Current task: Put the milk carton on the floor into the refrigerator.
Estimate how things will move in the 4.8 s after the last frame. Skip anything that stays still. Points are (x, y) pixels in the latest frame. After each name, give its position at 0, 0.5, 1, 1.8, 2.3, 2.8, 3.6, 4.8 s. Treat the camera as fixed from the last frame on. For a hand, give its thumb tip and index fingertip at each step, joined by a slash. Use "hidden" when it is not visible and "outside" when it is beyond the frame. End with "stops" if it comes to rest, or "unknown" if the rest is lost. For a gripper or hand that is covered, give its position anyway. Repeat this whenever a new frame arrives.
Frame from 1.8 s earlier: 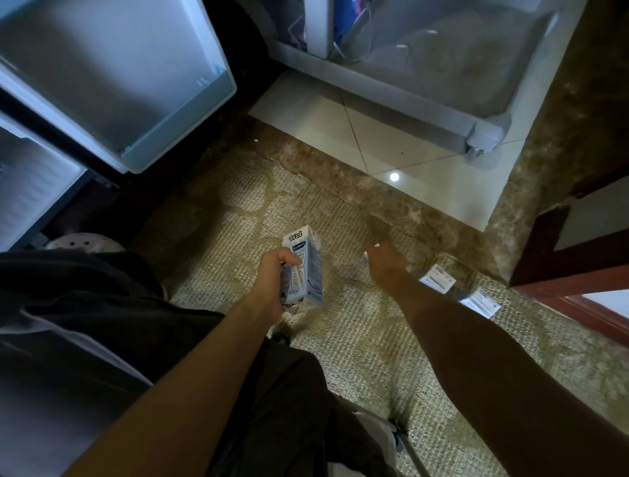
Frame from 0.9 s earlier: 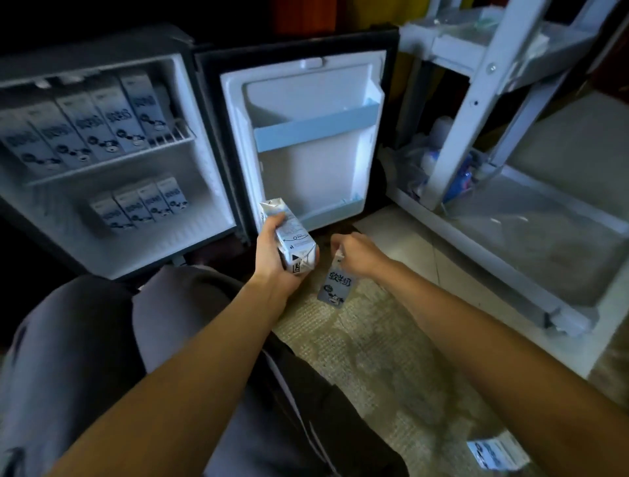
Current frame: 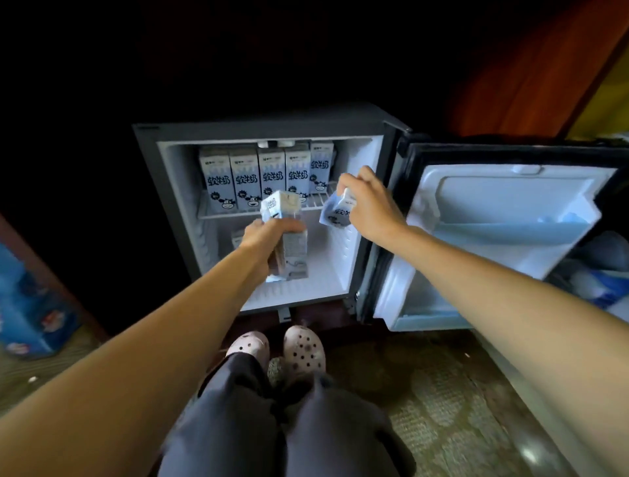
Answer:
blue and white milk carton: (286, 236) (284, 218) (290, 211) (273, 234) (254, 264) (251, 261) (244, 258) (244, 257)
blue and white milk carton: (339, 208) (319, 185) (324, 178) stops
left hand: (305, 230)/(295, 228) (292, 230)/(281, 210) (296, 223)/(292, 204) (276, 242)/(284, 223) (248, 274)/(265, 254) (256, 269)/(249, 256) (243, 261)/(243, 250) (348, 244)/(359, 256)
right hand: (366, 208)/(343, 194) (340, 184)/(319, 174) (328, 183)/(333, 161) (330, 226)/(334, 204) (247, 292)/(249, 274) (249, 278)/(253, 272) (248, 271)/(248, 268) (421, 274)/(412, 260)

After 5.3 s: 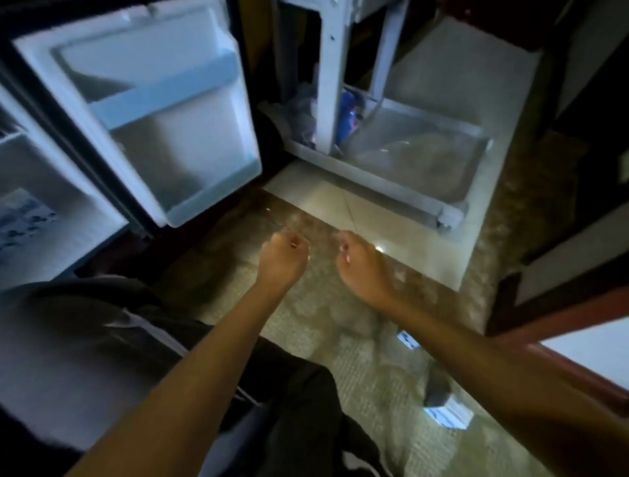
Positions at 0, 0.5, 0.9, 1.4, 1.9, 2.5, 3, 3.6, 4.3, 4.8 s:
blue and white milk carton: (408, 339) (408, 339) (405, 338) (380, 332) (376, 346) (361, 317) (242, 226) (8, 239) outside outside
blue and white milk carton: hidden (463, 356) (463, 356) (463, 356) (474, 353) (422, 357) (277, 232) (62, 227) outside (1, 243)
left hand: (299, 243)/(309, 250) (390, 316)/(390, 324) (386, 322)/(386, 330) (382, 354)/(373, 313) (391, 366)/(379, 339) (378, 333)/(366, 308) (258, 221)/(229, 205) (10, 223)/outside outside outside
right hand: (340, 252)/(336, 233) (419, 351)/(422, 324) (422, 344)/(411, 321) (399, 327)/(393, 312) (442, 345)/(457, 324) (428, 341)/(422, 331) (286, 224)/(281, 221) (75, 208)/(66, 206) (8, 232)/outside (17, 246)/(12, 222)

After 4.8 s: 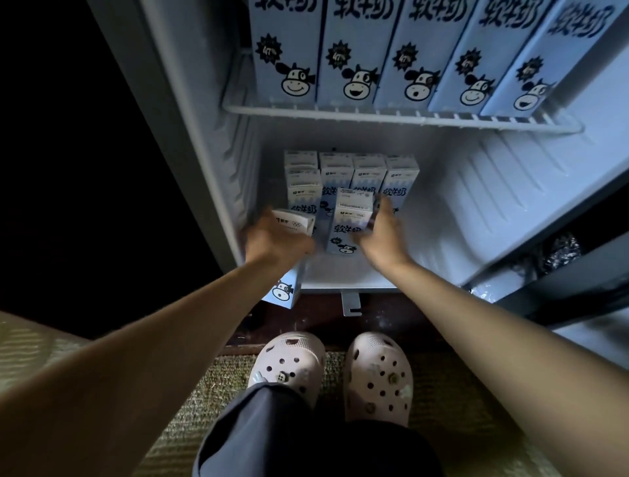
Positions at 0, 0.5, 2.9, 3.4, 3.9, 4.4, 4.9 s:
blue and white milk carton: (289, 258) (291, 247) (365, 207) stops
blue and white milk carton: (349, 223) (336, 205) stops
left hand: (312, 247)/(289, 222) (309, 232)/(284, 204) (338, 226)/(337, 225) outside unknown
right hand: (351, 231)/(366, 198) (334, 223)/(341, 222) (386, 232)/(375, 234) outside unknown

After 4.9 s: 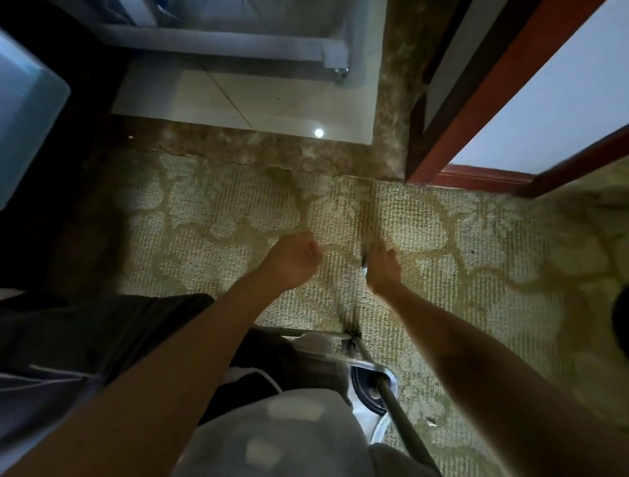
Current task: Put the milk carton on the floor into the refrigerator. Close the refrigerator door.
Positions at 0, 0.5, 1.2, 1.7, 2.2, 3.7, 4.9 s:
blue and white milk carton: (368, 262) (281, 232) outside outside outside outside hidden
left hand: (315, 243)/(314, 253) (245, 240)/(239, 221) outside outside outside outside outside
right hand: (377, 266)/(373, 247) (282, 233)/(278, 214) outside outside outside outside outside

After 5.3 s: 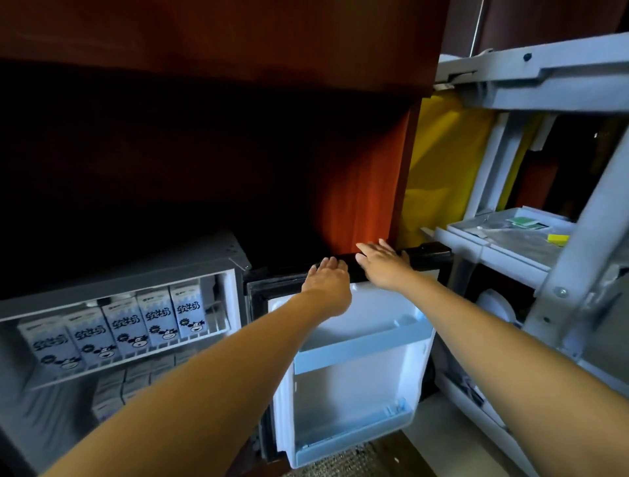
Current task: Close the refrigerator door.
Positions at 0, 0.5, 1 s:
mini refrigerator door: (349, 354) (357, 375) (293, 442)
left hand: (334, 284)/(337, 256) (332, 313)/(342, 273) (209, 417)/(243, 360)
right hand: (359, 254)/(357, 243) (391, 281)/(381, 292) (307, 375)/(289, 374)

